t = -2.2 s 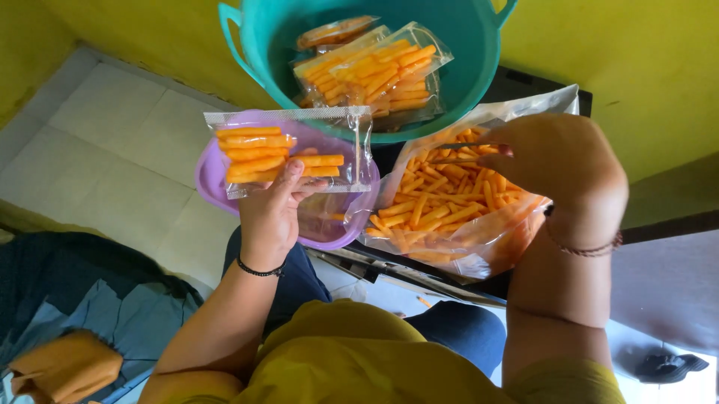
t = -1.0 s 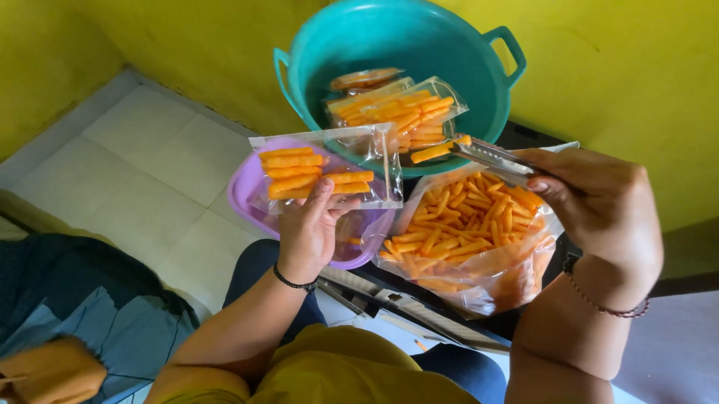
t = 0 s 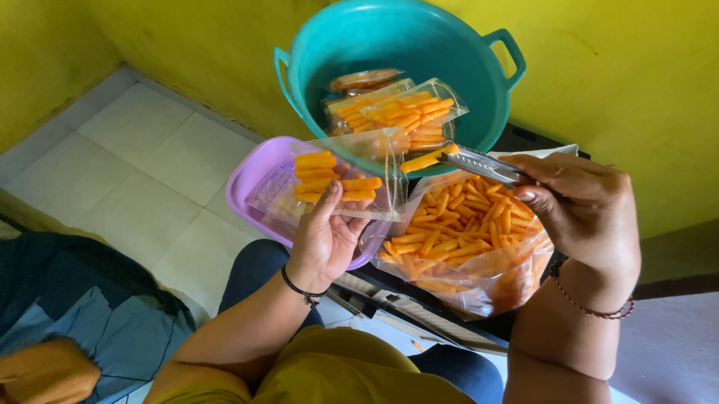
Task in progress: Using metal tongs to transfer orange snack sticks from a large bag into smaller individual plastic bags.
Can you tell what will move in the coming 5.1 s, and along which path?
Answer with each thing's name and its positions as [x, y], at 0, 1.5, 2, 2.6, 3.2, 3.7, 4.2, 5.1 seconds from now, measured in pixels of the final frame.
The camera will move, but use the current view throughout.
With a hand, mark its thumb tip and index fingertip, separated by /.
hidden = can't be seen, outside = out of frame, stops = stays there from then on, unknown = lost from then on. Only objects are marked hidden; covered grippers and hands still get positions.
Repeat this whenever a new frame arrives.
small clear plastic bag of snack sticks: [346, 177] [347, 180] [348, 183] [346, 177] [355, 185] [353, 199] [348, 205] [354, 214]
metal tongs: [492, 168] [480, 177] [481, 183] [494, 200] [507, 213] [481, 212] [516, 247] [494, 277]
orange snack stick: [428, 158] [431, 176] [369, 330] hidden hidden hidden hidden hidden
orange snack stick: hidden hidden hidden hidden hidden hidden [455, 217] [442, 237]
left hand: [332, 190]/[343, 179] [335, 191]/[347, 176] [334, 193]/[349, 186] [333, 192]/[344, 182] [343, 197]/[353, 186] [344, 212]/[352, 193] [341, 221]/[347, 199] [345, 226]/[354, 206]
right hand: [511, 192]/[513, 161] [507, 191]/[494, 163] [520, 193]/[501, 167] [520, 207]/[512, 191] [536, 230]/[530, 206] [500, 223]/[500, 214] [536, 271]/[541, 249] [504, 302]/[510, 280]

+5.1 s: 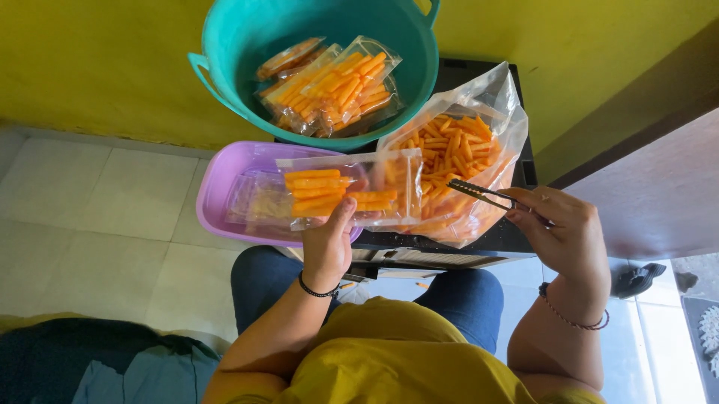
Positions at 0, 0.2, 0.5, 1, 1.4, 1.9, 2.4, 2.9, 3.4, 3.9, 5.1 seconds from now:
small clear plastic bag of snack sticks: [349, 190] [321, 184] [294, 188] [289, 198] [300, 190] [321, 167] [342, 161] [360, 170] [362, 174] [359, 176] [358, 183]
metal tongs: [494, 198] [491, 186] [473, 171] [432, 170] [468, 169] [477, 157] [470, 166] [461, 181] [448, 184] [437, 186] [439, 189]
orange snack stick: hidden hidden hidden hidden [418, 164] [419, 138] [409, 150] [394, 167] [388, 172] [379, 177] [380, 181]
left hand: [345, 204]/[345, 182] [326, 195]/[316, 171] [305, 195]/[283, 174] [297, 201]/[268, 184] [310, 199]/[294, 177] [329, 179]/[311, 163] [352, 172]/[329, 156] [368, 180]/[357, 170] [374, 187]/[337, 164] [367, 190]/[343, 174] [365, 199]/[370, 181]
right hand: [510, 215]/[510, 194] [505, 206]/[506, 183] [468, 176]/[474, 160] [443, 175]/[445, 165] [491, 176]/[489, 163] [490, 172]/[493, 156] [484, 179]/[486, 160] [476, 190]/[473, 176] [466, 196]/[465, 185] [457, 199]/[455, 190] [459, 201]/[452, 189]

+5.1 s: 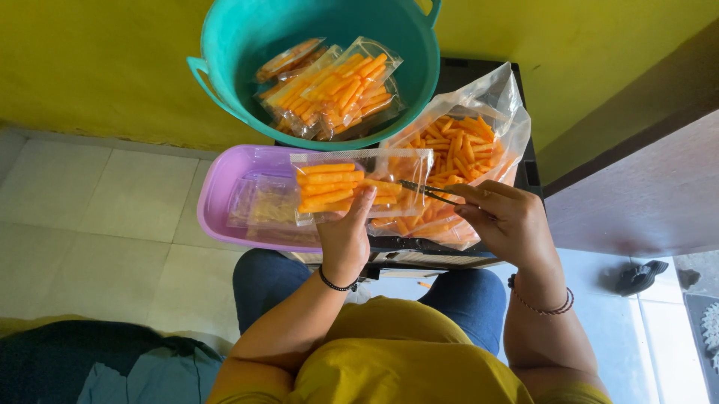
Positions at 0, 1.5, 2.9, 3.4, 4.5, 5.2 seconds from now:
small clear plastic bag of snack sticks: [359, 186] [341, 191] [340, 190] [341, 187] [369, 197] [353, 189]
metal tongs: [440, 193] [449, 178] [462, 142] [459, 158] [486, 201] [473, 183]
orange snack stick: [381, 185] [361, 191] [362, 191] [363, 188] hidden hidden
orange snack stick: hidden hidden hidden hidden [416, 196] [398, 189]
left hand: [366, 203]/[371, 185] [357, 203]/[354, 192] [353, 202]/[330, 186] [358, 201]/[345, 188] [374, 209]/[370, 200] [355, 199]/[351, 182]
right hand: [460, 205]/[454, 193] [463, 178]/[475, 172] [461, 155]/[469, 137] [469, 168]/[477, 155] [515, 212]/[502, 196] [497, 208]/[491, 183]

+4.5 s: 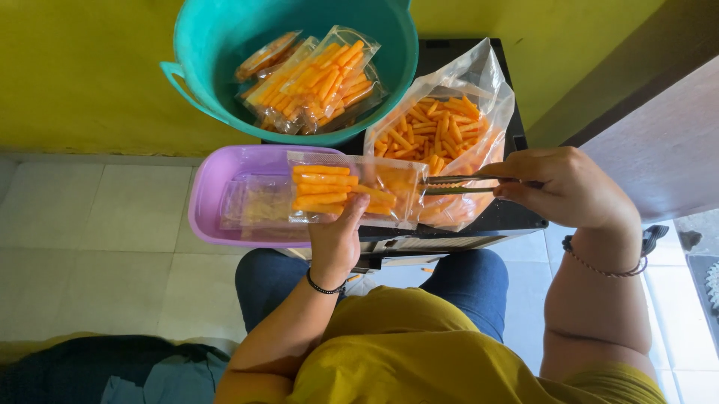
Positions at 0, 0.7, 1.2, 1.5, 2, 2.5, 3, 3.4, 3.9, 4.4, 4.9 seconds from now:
small clear plastic bag of snack sticks: [355, 190] [337, 183] [339, 190] [342, 196] [337, 205] [343, 211] [335, 215] [331, 217] [315, 214] [304, 236] [299, 243]
metal tongs: [472, 184] [457, 166] [452, 192] [446, 196] [433, 213] [466, 201] [533, 136] [517, 143] [511, 151] [524, 81] [443, 86]
orange snack stick: [401, 185] [382, 179] [373, 184] [369, 187] hidden hidden hidden hidden hidden hidden hidden
left hand: [360, 202]/[356, 192] [339, 193]/[335, 176] [344, 201]/[337, 180] [347, 210]/[323, 188] [350, 221]/[323, 201] [356, 220]/[331, 200] [345, 225]/[334, 202] [341, 227]/[331, 203] [324, 224]/[307, 200] [313, 249]/[303, 227] [309, 257]/[290, 232]
right hand: [502, 193]/[488, 178] [483, 191]/[474, 165] [477, 212]/[467, 190] [460, 216]/[459, 193] [433, 239]/[437, 205] [472, 230]/[473, 195] [524, 160]/[541, 142] [511, 164]/[528, 143] [504, 176]/[525, 149] [528, 104]/[547, 82] [451, 90]/[467, 80]

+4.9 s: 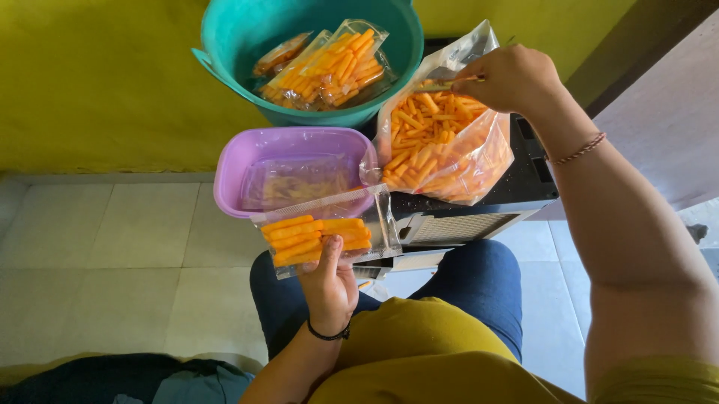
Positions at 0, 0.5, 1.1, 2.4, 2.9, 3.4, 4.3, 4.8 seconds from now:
small clear plastic bag of snack sticks: [326, 231] [332, 227] [328, 218] [328, 222] [334, 222] [342, 222] [349, 216] [348, 212]
metal tongs: [447, 84] [450, 96] [453, 95] [443, 174] [466, 189] [469, 192] [466, 182] [459, 199]
orange snack stick: hidden hidden hidden [403, 178] [416, 192] [427, 196] [404, 189] [404, 188]
left hand: [337, 244]/[316, 222] [342, 239]/[323, 218] [338, 230]/[321, 215] [348, 230]/[317, 217] [352, 227]/[319, 211] [359, 228]/[330, 211] [362, 223]/[344, 205] [361, 223]/[342, 204]
right hand: [455, 86]/[469, 78] [464, 110]/[463, 94] [478, 89]/[464, 75] [465, 174]/[464, 156] [488, 186]/[486, 169] [494, 193]/[493, 172] [496, 186]/[486, 171] [483, 212]/[473, 195]

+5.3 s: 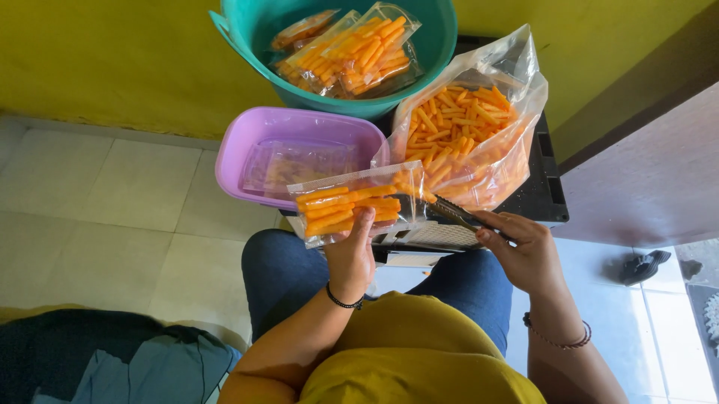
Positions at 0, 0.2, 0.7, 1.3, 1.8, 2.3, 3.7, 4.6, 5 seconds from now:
small clear plastic bag of snack sticks: [356, 205] [357, 206] [364, 209] [365, 210] [375, 212] [372, 208] [345, 204] [320, 198] [323, 200]
metal tongs: [463, 217] [462, 217] [466, 219] [477, 214] [472, 217] [471, 214] [556, 206] [463, 106] [482, 113]
orange snack stick: [416, 192] [415, 191] [422, 196] [427, 192] [418, 197] [412, 194] [367, 189] [340, 180] [343, 183]
left hand: [371, 216]/[341, 194] [369, 217]/[340, 195] [384, 224]/[366, 203] [392, 223]/[359, 198] [391, 231]/[368, 205] [383, 223]/[358, 196] [360, 219]/[343, 194] [336, 213]/[321, 190] [339, 215]/[324, 192]
right hand: [477, 232]/[477, 211] [473, 233]/[470, 217] [477, 235]/[477, 214] [488, 229]/[485, 211] [476, 235]/[478, 214] [483, 229]/[484, 211] [540, 203]/[542, 184] [479, 108]/[490, 103] [502, 115]/[507, 110]

